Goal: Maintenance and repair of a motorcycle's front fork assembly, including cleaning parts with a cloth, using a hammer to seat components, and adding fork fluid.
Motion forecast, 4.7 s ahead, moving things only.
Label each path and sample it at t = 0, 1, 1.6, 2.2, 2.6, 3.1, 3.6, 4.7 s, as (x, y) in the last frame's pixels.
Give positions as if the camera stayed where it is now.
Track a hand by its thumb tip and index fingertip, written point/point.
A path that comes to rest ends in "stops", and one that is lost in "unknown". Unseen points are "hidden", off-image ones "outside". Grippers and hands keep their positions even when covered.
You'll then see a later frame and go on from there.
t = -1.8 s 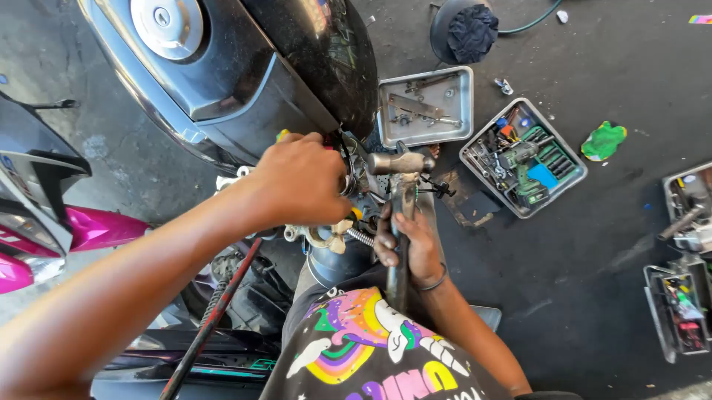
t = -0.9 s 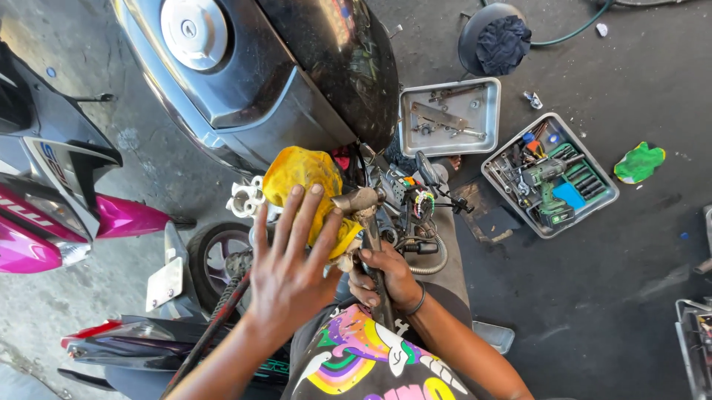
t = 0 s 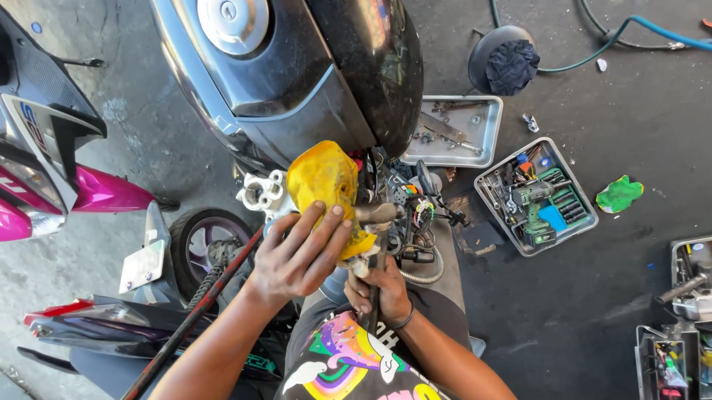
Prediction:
ball-peen hammer: (376, 250) (400, 225) (369, 233) (386, 228) (374, 227) (397, 235) (370, 223) (399, 239)
yellow and green cloth: (327, 191) (309, 189) (345, 217) (335, 210) (336, 205) (341, 210) (342, 203) (345, 210)
left hand: (334, 250)/(350, 225) (315, 231)/(334, 202) (312, 224)/(334, 190) (325, 232)/(339, 207) (323, 235)/(338, 206) (328, 232)/(340, 205) stops
right hand: (358, 269)/(351, 272) (400, 255)/(375, 278) (339, 272)/(342, 274) (349, 273)/(355, 276) (341, 277)/(349, 281) (368, 270)/(376, 289) (340, 285)/(353, 283) (365, 276)/(364, 279)

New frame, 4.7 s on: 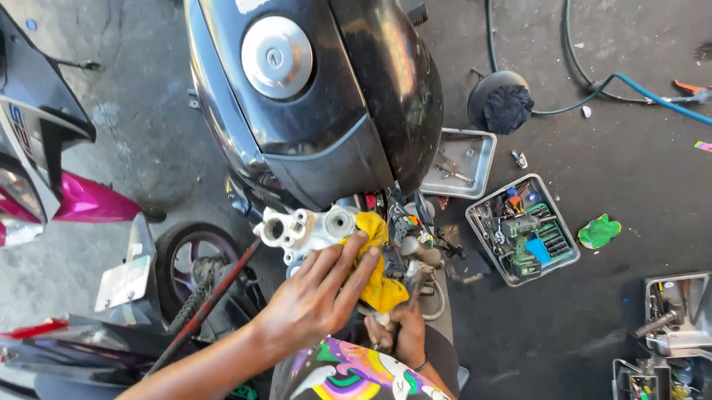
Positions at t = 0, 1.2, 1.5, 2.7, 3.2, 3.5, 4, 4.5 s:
ball-peen hammer: (412, 280) (414, 282) (418, 282) (417, 277) (395, 278) (398, 272) (422, 274) (469, 268)
left hand: (356, 275)/(374, 252) (355, 280)/(372, 253) (356, 280)/(374, 250) (355, 279)/(373, 248) (350, 277)/(370, 248) (352, 278)/(372, 247) (350, 279)/(375, 248) (373, 302)/(382, 252)
right hand: (377, 317)/(375, 319) (388, 307)/(395, 322) (384, 311)/(385, 321) (387, 309)/(396, 318) (363, 324)/(371, 326) (367, 319)/(375, 326) (403, 301)/(406, 310) (424, 283)/(441, 277)

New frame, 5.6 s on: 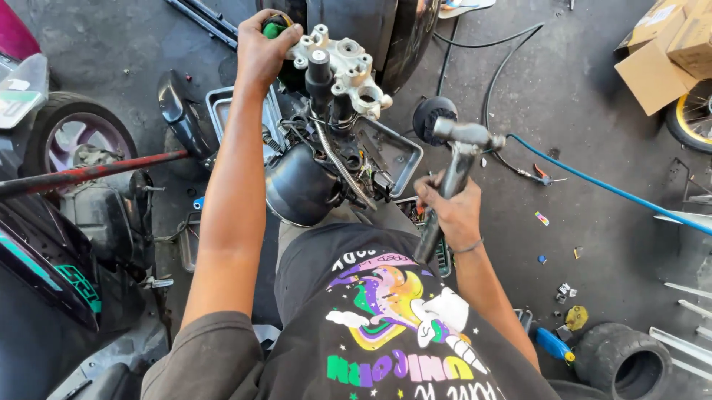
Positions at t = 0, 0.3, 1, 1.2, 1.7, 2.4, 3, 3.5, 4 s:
ball-peen hammer: (457, 172) (460, 114) (488, 219) (464, 261) (412, 286) (414, 296) (422, 288) (449, 255) (490, 175)
yellow and green cloth: (276, 30) (277, 48) (272, 58) (280, 45) (276, 47) (271, 40) (278, 49) (289, 66) (303, 85)
silver fork triple clamp: (339, 64) (349, 71) (351, 66) (360, 56) (356, 55) (350, 47) (355, 55) (362, 63) (367, 61)
left hand: (301, 29)/(292, 33) (300, 40)/(289, 49) (290, 47)/(281, 52) (296, 36)/(289, 53) (293, 37)/(288, 50) (285, 32)/(281, 42) (293, 44)/(288, 47) (300, 52)/(300, 63) (314, 68)/(308, 72)
right hand: (419, 187)/(437, 185) (412, 131)/(424, 118) (464, 211)/(469, 218) (448, 248)/(449, 254) (402, 272)/(402, 278) (405, 283)/(404, 287) (406, 269)/(407, 277) (423, 241)/(430, 247) (455, 177)/(465, 184)

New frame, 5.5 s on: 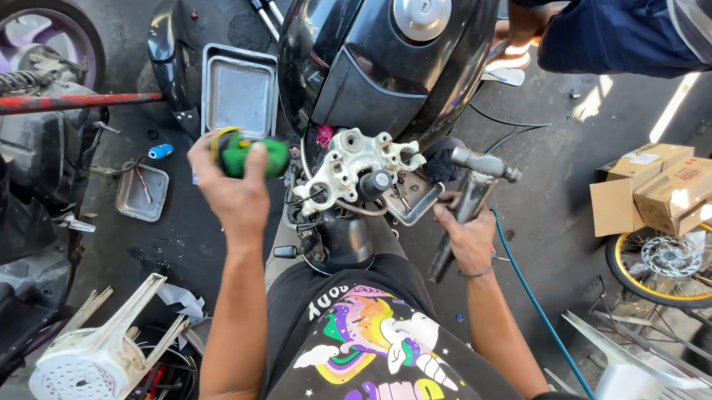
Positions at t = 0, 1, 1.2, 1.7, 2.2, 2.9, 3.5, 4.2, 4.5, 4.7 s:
ball-peen hammer: (469, 200) (488, 128) (443, 34) (310, 58) (330, 106) (295, 25) (301, 54) (298, 56) (292, 70) (291, 59)
yellow and green cloth: (250, 156) (310, 129) (321, 127) (330, 155) (333, 165) (336, 165) (332, 165) (315, 139) (299, 136) (303, 132)
left hand: (264, 148)/(232, 140) (308, 157)/(306, 144) (313, 162)/(322, 137) (333, 170)/(324, 142) (329, 175)/(326, 191) (327, 178)/(330, 183) (324, 180)/(329, 188) (303, 156)/(305, 148) (317, 154)/(285, 104) (309, 140)/(299, 120)
right hand: (436, 202)/(446, 202) (461, 159)/(474, 150) (431, 94)/(438, 35) (360, 68)/(352, 57) (380, 98)/(352, 97) (360, 71)/(337, 60) (365, 76)/(341, 62) (336, 101)/(333, 65) (325, 119)/(301, 85) (331, 109)/(300, 72)

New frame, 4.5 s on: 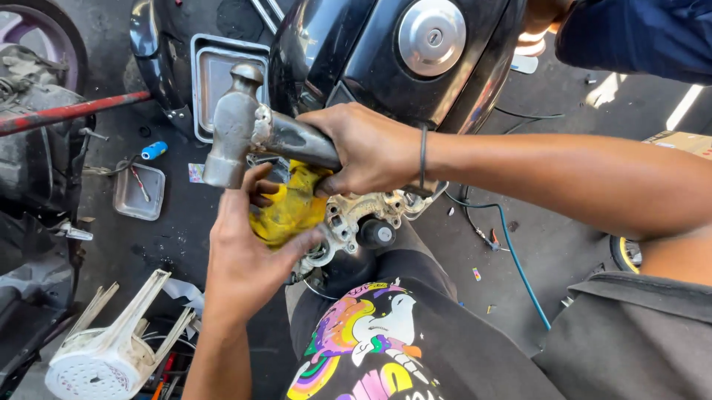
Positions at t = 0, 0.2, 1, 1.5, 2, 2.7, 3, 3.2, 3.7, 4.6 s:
ball-peen hammer: (278, 133) (275, 131) (327, 126) (310, 88) (284, 78) (287, 19) (271, 7) (305, 189) (317, 142) (317, 28)
yellow and green cloth: (289, 208) (294, 198) (340, 210) (336, 217) (336, 220) (334, 220) (334, 219) (331, 221) stops
left hand: (310, 227)/(272, 171) (300, 210)/(289, 183) (342, 217)/(322, 199) (342, 228)/(324, 237) (343, 234)/(325, 242) (342, 234)/(324, 235) (342, 233)/(323, 231) (339, 239)/(318, 242) stops
right hand: (318, 187)/(290, 148) (324, 181)/(287, 144) (374, 180)/(359, 156) (369, 127)/(356, 100) (356, 109)/(346, 94) (363, 94)/(371, 85) (347, 58)/(347, 32) (372, 192)/(352, 178) (381, 146)/(357, 120) (368, 102)/(370, 98)

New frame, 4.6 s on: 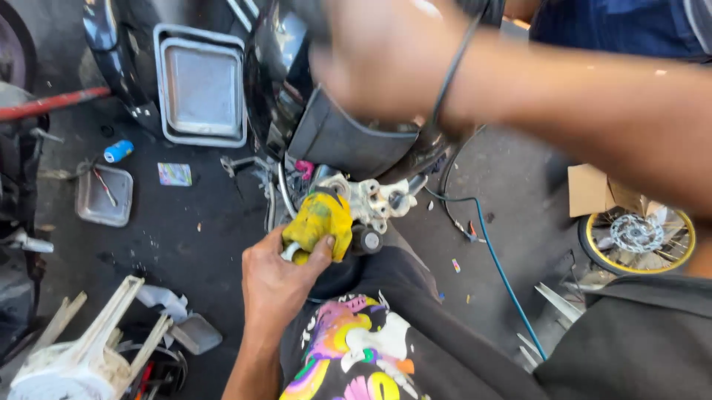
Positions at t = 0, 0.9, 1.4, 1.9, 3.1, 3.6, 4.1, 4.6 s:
ball-peen hammer: (300, 17) (283, 108) (534, 219) (445, 213) (414, 261) (408, 265) stops
yellow and green cloth: (319, 224) (320, 225) (177, 195) (278, 232) (265, 166) (311, 190) (321, 188) (216, 190)
silver fork triple clamp: (360, 201) (360, 201) (360, 201) (365, 200) (352, 220) (357, 221) (356, 221) (344, 229)
left hand: (328, 241)/(309, 246) (328, 244)/(310, 240) (180, 207)/(163, 188) (288, 232)/(272, 225) (281, 166)/(287, 138) (314, 214)/(339, 185) (321, 216)/(336, 187) (238, 194)/(255, 163)
right hand: (356, 96)/(357, 92) (362, 149)/(335, 129) (488, 235)/(506, 244) (414, 224)/(428, 221) (376, 253)/(397, 253) (371, 260)/(389, 265) (371, 261)/(388, 266) (369, 261)/(387, 261)

